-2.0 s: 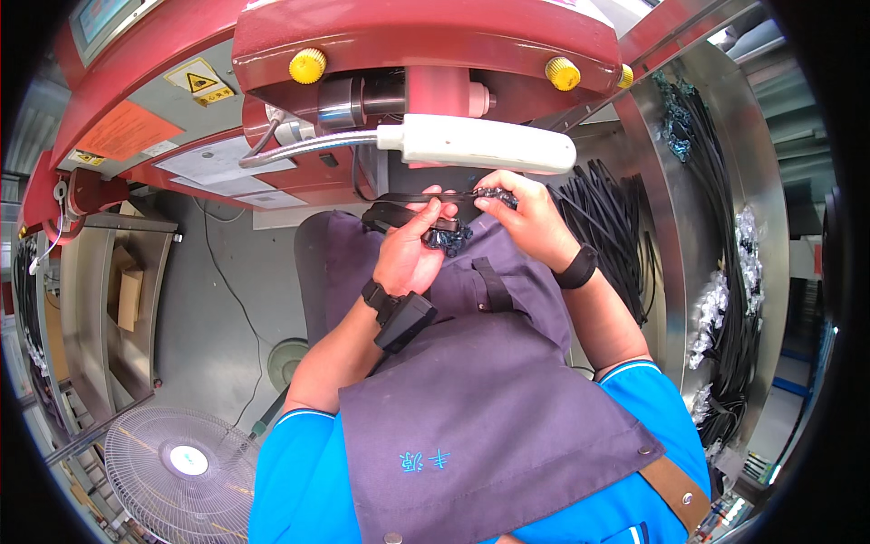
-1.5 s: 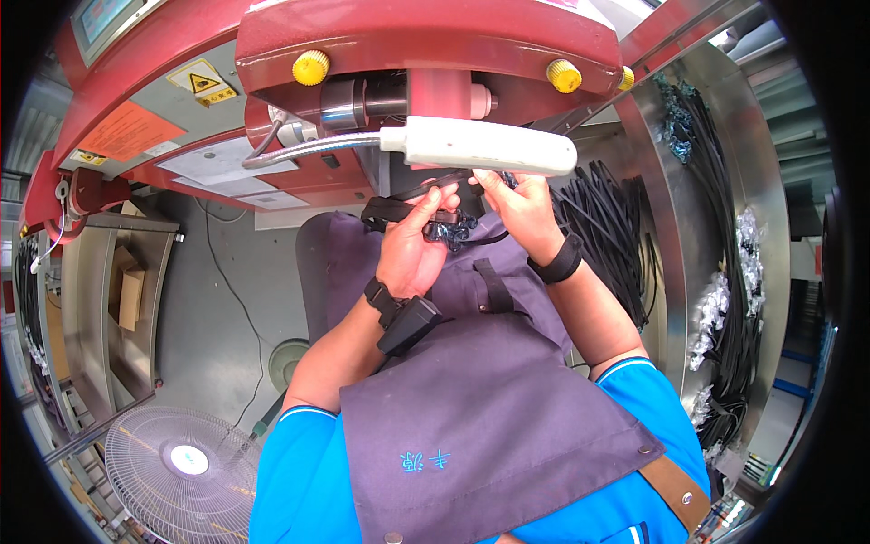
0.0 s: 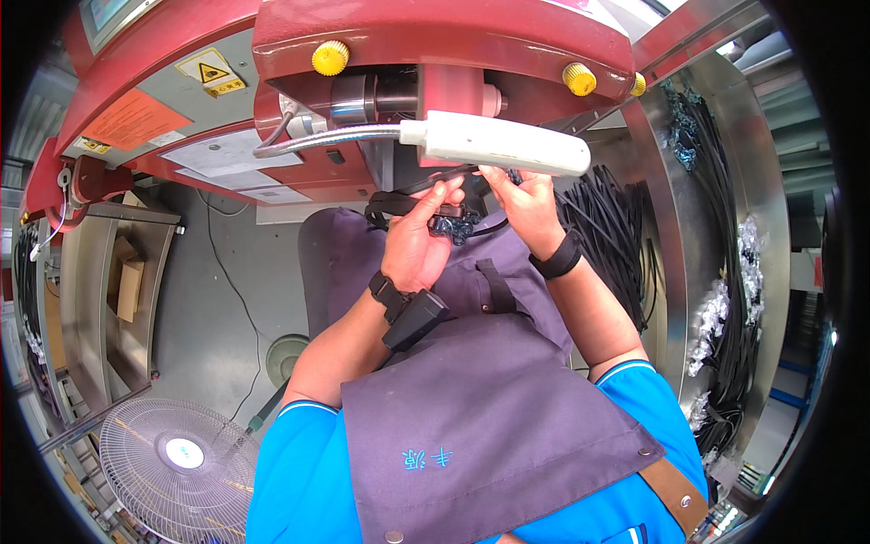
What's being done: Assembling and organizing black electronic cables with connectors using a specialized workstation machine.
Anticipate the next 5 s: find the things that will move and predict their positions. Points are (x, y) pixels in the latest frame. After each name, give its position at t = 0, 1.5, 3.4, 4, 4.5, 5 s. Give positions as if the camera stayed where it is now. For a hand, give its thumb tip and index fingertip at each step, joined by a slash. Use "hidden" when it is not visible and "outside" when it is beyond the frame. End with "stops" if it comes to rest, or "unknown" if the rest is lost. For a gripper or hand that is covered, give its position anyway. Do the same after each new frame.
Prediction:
left hand: (439, 188)/(446, 177) (446, 184)/(453, 175) (439, 189)/(451, 184) (438, 183)/(452, 177) (446, 197)/(461, 190) (445, 206)/(451, 184)
right hand: (487, 167)/(481, 155) (493, 163)/(487, 153) (496, 175)/(489, 156) (496, 164)/(490, 149) (484, 237)/(476, 213) (501, 197)/(511, 182)

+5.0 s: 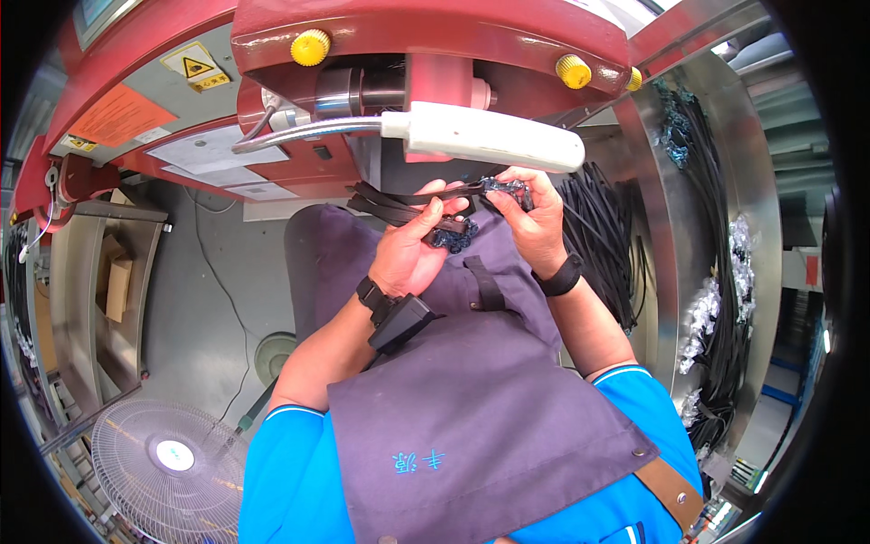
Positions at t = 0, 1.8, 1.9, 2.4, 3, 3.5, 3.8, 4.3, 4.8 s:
left hand: (432, 203)/(438, 180) (422, 203)/(430, 190) (423, 202)/(430, 188) (421, 183)/(431, 177) (420, 179)/(430, 175) (426, 182)/(435, 176) (422, 181)/(432, 175) (431, 177)/(441, 170) (429, 186)/(439, 176)
right hand: (489, 193)/(500, 179) (471, 205)/(468, 200) (475, 199)/(472, 193) (474, 164)/(470, 156) (471, 162)/(463, 151) (479, 165)/(475, 154) (473, 166)/(469, 154) (485, 163)/(482, 149) (487, 178)/(486, 162)

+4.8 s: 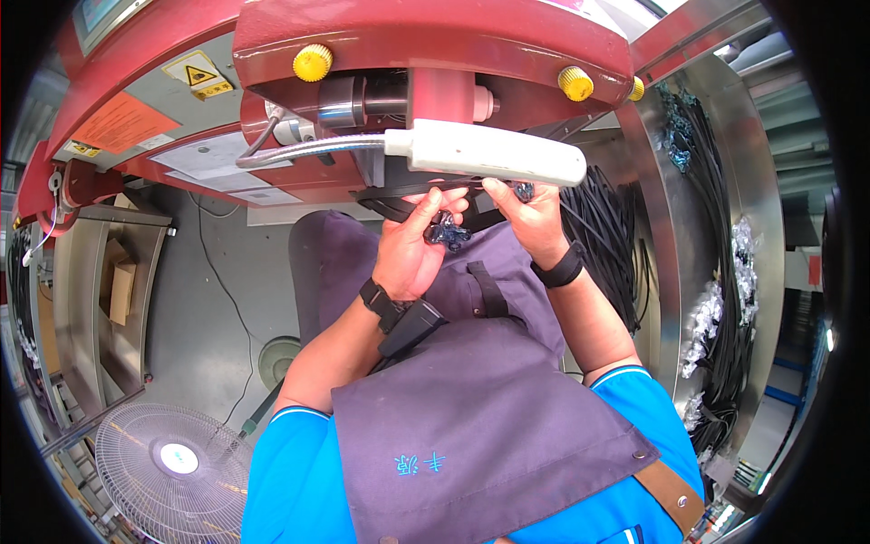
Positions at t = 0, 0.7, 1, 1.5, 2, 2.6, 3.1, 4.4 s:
left hand: (433, 193)/(442, 183) (422, 186)/(434, 183) (432, 184)/(444, 178) (432, 192)/(449, 186) (446, 209)/(449, 209) (429, 204)/(433, 192) (431, 193)/(437, 187) (435, 190)/(442, 186)
right hand: (490, 185)/(489, 169) (476, 172)/(469, 168) (491, 169)/(485, 159) (493, 189)/(492, 179) (487, 225)/(470, 216) (475, 200)/(474, 187) (476, 174)/(471, 163) (483, 170)/(477, 159)

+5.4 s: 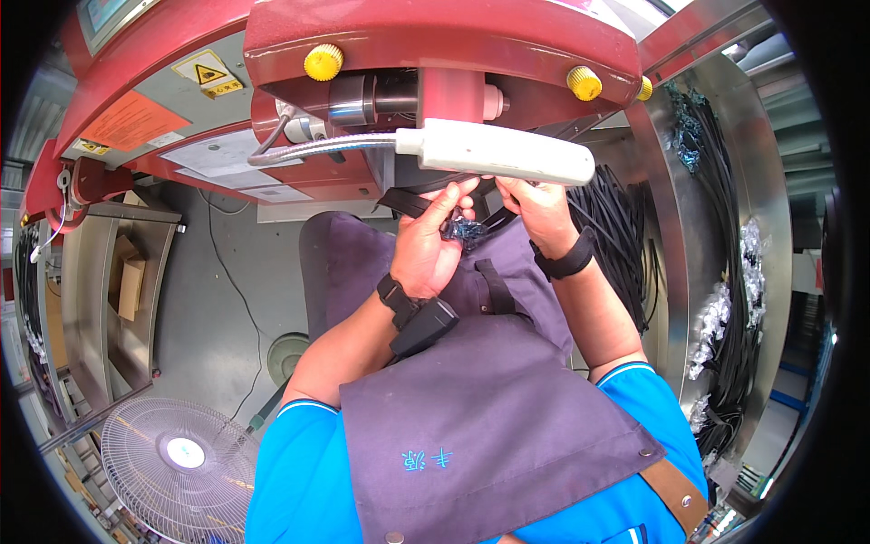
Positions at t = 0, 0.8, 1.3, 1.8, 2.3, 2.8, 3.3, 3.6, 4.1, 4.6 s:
bundle of black straps with blue-wrapped ends: (462, 226) (461, 221) (461, 220) (462, 232) (452, 238) (467, 245) (466, 245) (452, 244) (449, 245) (446, 234)
left hand: (450, 188)/(458, 183) (447, 183)/(457, 178) (451, 183)/(459, 178) (445, 189)/(463, 188) (442, 210)/(442, 193) (456, 208)/(468, 208) (457, 211)/(471, 211) (445, 215)/(463, 218) (427, 205)/(455, 194) (436, 202)/(442, 188)
right hand: (498, 168)/(494, 158) (495, 162)/(492, 155) (498, 160)/(492, 150) (490, 200)/(487, 186) (493, 202)/(499, 190) (489, 201)/(500, 183) (509, 187)/(491, 203) (584, 160)/(563, 176) (461, 238)/(458, 231) (484, 198)/(484, 190)

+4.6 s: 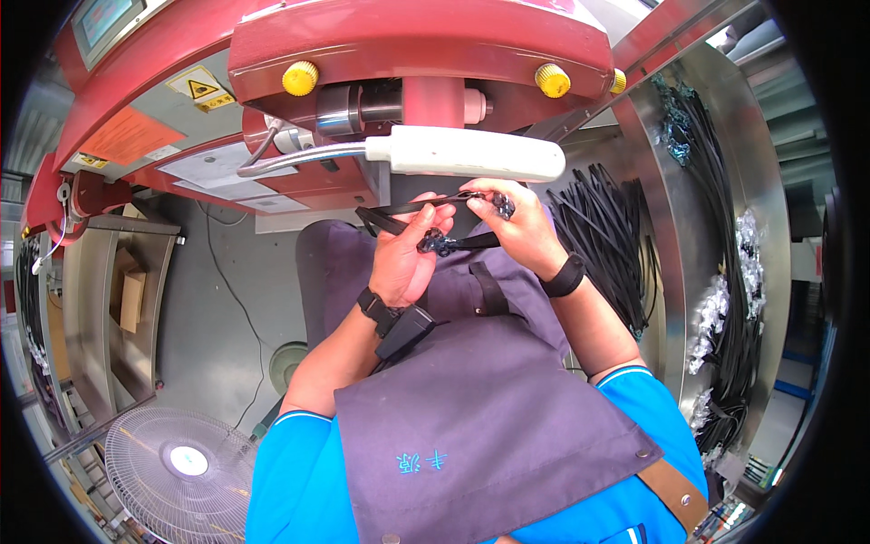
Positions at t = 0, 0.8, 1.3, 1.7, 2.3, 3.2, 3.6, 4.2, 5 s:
bundle of black straps with blue-wrapped ends: (436, 238) (440, 231) (444, 228) (447, 230) (448, 225) (450, 227) (442, 240) (444, 231) (456, 234)
left hand: (425, 207)/(432, 193) (424, 193)/(436, 190) (424, 190)/(439, 187) (430, 192)/(442, 191) (432, 188)/(445, 184) (432, 188)/(449, 184) (430, 200)/(445, 190) (427, 190)/(442, 191) (438, 192)/(453, 190)
right hand: (472, 201)/(472, 193) (480, 177)/(473, 176) (482, 175)/(474, 171) (482, 175)/(473, 170) (484, 168)/(478, 165) (487, 170)/(482, 164) (489, 190)/(488, 180) (481, 179)/(477, 169) (498, 175)/(492, 170)

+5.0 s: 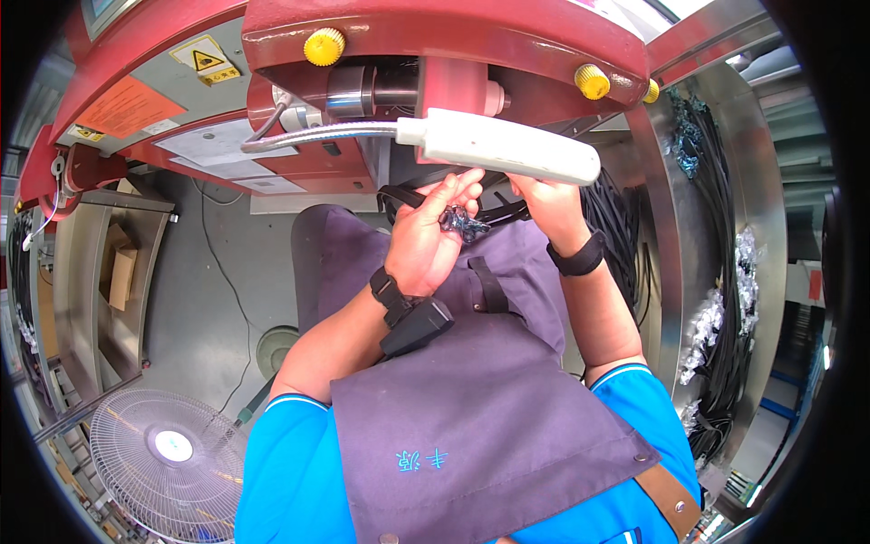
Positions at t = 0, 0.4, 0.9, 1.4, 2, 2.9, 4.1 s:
bundle of black straps with blue-wrapped ends: (461, 222) (456, 227) (440, 220) (448, 219) (446, 214) (452, 218) (451, 220)
left hand: (446, 177)/(461, 176) (442, 178)/(464, 179) (429, 184)/(435, 173) (435, 178)/(446, 171) (434, 173)/(449, 170) (437, 175)/(456, 171) (440, 179)/(456, 175)
right hand: (508, 165)/(502, 160) (497, 183)/(490, 167) (484, 195)/(481, 171) (485, 163)/(482, 157) (484, 157)/(481, 149) (491, 163)/(489, 152) (496, 164)/(497, 160)

